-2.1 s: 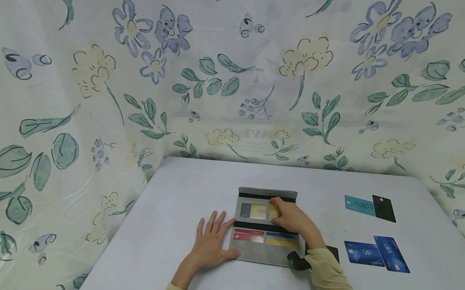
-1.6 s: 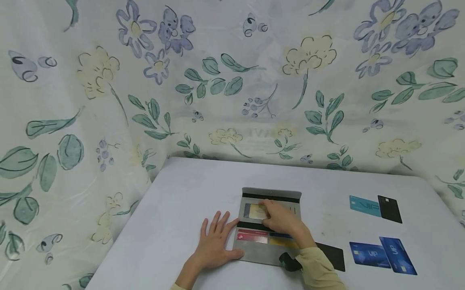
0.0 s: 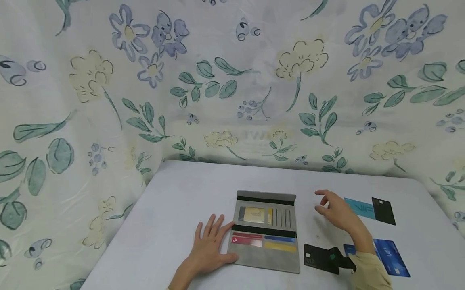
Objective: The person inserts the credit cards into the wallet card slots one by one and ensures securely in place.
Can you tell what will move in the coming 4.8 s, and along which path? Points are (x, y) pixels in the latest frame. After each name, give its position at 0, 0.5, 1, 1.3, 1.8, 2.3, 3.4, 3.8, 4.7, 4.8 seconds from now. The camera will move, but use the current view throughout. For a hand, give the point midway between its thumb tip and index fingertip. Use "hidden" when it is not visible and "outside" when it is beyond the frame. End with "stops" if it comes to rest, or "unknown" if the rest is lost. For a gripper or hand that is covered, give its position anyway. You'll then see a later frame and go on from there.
teal VIP card: (360, 209) (360, 209) (359, 206) (355, 209) (353, 209) (345, 207) (313, 205) (303, 207) (286, 213) (286, 213)
right hand: (303, 200) (333, 200) (353, 205) (351, 207) (348, 207) (344, 200) (310, 196) (300, 198) (282, 203) (282, 203)

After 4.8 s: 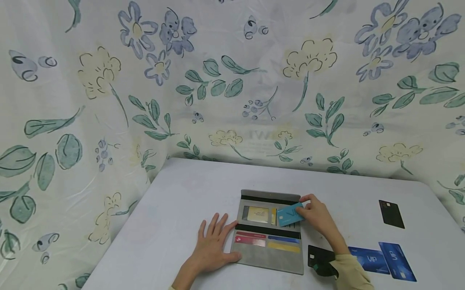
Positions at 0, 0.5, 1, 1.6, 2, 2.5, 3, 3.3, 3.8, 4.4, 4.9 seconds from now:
teal VIP card: (291, 214) (291, 215) (290, 215) (288, 214) (286, 214) (286, 216) (286, 216) (284, 216) (282, 216) (278, 215) (278, 215)
right hand: (286, 203) (285, 204) (285, 202) (283, 203) (277, 210) (277, 215) (275, 216) (273, 215) (268, 214) (263, 211) (260, 213)

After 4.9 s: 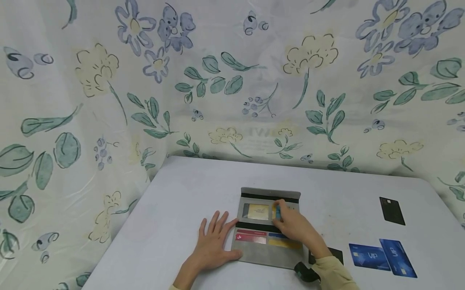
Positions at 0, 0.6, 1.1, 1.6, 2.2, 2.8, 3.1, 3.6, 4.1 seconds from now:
right hand: (260, 211) (265, 208) (282, 195) (305, 187) (345, 184) (381, 196) (384, 209) (382, 215) (384, 216)

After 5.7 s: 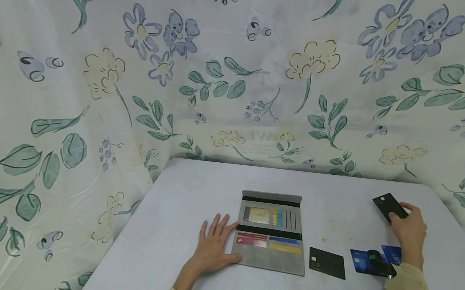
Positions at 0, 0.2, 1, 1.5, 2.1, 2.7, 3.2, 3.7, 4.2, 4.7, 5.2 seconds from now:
black credit card: (390, 209) (385, 205) (347, 198) (326, 203) (316, 208) (303, 214) (297, 216) (294, 221) stops
right hand: (385, 207) (378, 204) (339, 195) (318, 199) (307, 205) (294, 211) (289, 212) (285, 216) (282, 217) (284, 220) (287, 220)

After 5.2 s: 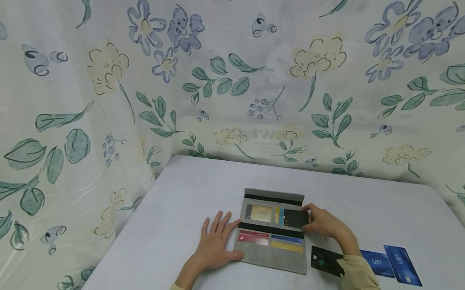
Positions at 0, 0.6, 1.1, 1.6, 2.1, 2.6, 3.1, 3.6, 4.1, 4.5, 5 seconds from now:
black credit card: (296, 219) (296, 218) (295, 218) (293, 217) (291, 216) (287, 215) stops
right hand: (289, 219) (291, 218) (288, 217) (283, 216) (279, 214) (273, 211) (269, 212) (269, 215) (275, 223) (290, 232) (315, 251)

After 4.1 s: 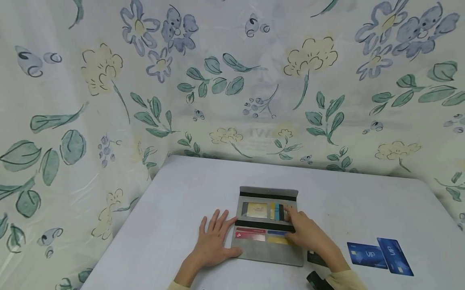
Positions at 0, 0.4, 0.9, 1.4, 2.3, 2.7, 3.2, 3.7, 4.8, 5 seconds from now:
black VIP credit card: (318, 259) (318, 259) (318, 259) (332, 256) (333, 254) (333, 255) (331, 256) (332, 248) (319, 214) (313, 210)
right hand: (271, 220) (286, 228) (311, 247) (318, 255) (318, 253) (320, 251) (316, 251) (318, 243) (305, 211) (300, 205)

